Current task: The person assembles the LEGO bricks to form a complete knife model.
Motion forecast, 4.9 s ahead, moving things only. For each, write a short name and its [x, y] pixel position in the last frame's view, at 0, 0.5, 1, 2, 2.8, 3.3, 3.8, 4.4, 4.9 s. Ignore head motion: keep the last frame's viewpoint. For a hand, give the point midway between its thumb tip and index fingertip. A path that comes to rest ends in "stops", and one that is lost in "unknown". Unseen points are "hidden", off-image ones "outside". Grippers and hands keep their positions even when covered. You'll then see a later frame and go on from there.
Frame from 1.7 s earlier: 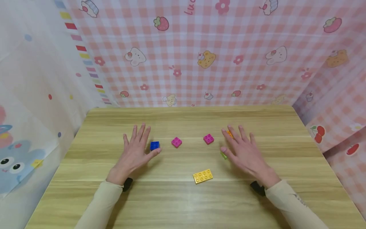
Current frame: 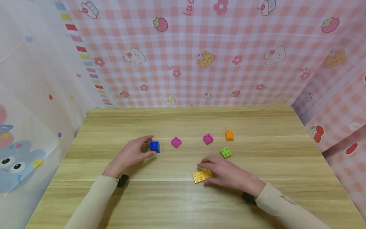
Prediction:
blue square brick: [154, 147] [155, 146] [158, 147] [179, 157] [191, 164] [195, 166] [197, 167] [197, 167] [196, 171]
long yellow plate brick: [202, 176] [202, 176] [203, 170] [203, 158] [203, 157] [204, 157] [205, 157] [205, 157] [202, 161]
left hand: [155, 143] [155, 145] [159, 147] [178, 157] [191, 163] [194, 164] [195, 165] [195, 165] [191, 164]
right hand: [199, 172] [200, 174] [202, 168] [201, 157] [201, 156] [203, 156] [203, 156] [203, 157] [200, 159]

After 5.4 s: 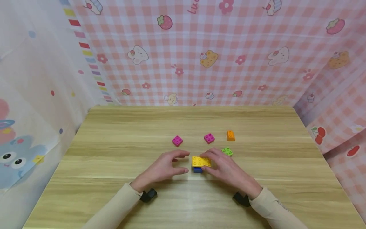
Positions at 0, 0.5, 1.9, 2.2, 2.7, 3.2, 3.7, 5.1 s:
right hand: [199, 160] [198, 162] [197, 162] [198, 162] [205, 156] [220, 150] stops

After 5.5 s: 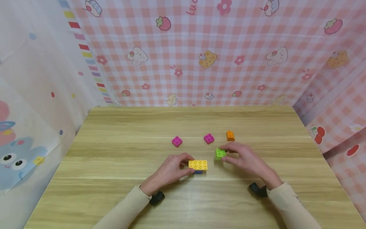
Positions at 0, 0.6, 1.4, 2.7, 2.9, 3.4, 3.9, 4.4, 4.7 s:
lime green square brick: [220, 153] [215, 155] [206, 159] [199, 163] [199, 163] stops
right hand: [218, 152] [212, 154] [204, 158] [197, 162] [196, 162] [196, 162] [196, 162] [196, 162] [201, 151]

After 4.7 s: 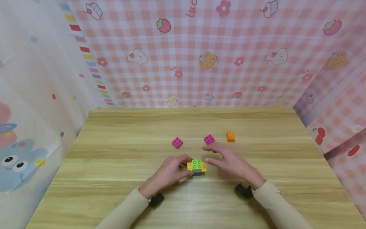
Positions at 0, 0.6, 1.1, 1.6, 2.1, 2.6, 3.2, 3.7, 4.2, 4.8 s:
magenta square brick: [209, 139] [209, 139] [209, 140] [208, 143] [207, 144] [204, 149] [201, 155] [199, 159] [197, 162] [197, 163]
right hand: [201, 152] [206, 137] [207, 138] [206, 141] [205, 143] [203, 148] [199, 153] [197, 158] [196, 160] [195, 162]

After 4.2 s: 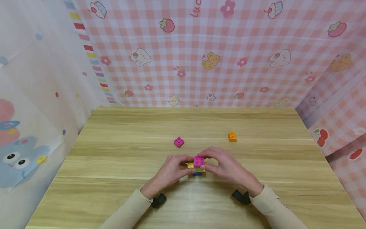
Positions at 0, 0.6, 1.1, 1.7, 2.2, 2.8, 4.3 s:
left hand: [195, 163] [194, 163] [194, 164] [194, 164] [184, 149] [177, 139] [178, 141]

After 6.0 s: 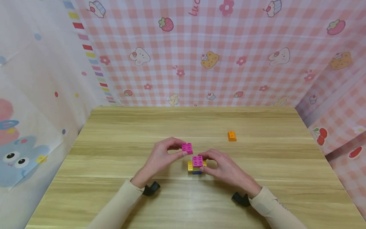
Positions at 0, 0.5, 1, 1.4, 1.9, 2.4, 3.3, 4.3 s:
magenta square brick: [187, 148] [191, 154] [196, 157] [197, 158] stops
left hand: [186, 148] [190, 153] [195, 157] stops
right hand: [197, 160] [197, 161] [197, 162] [197, 161] [200, 155] [199, 157] [213, 144] [227, 133]

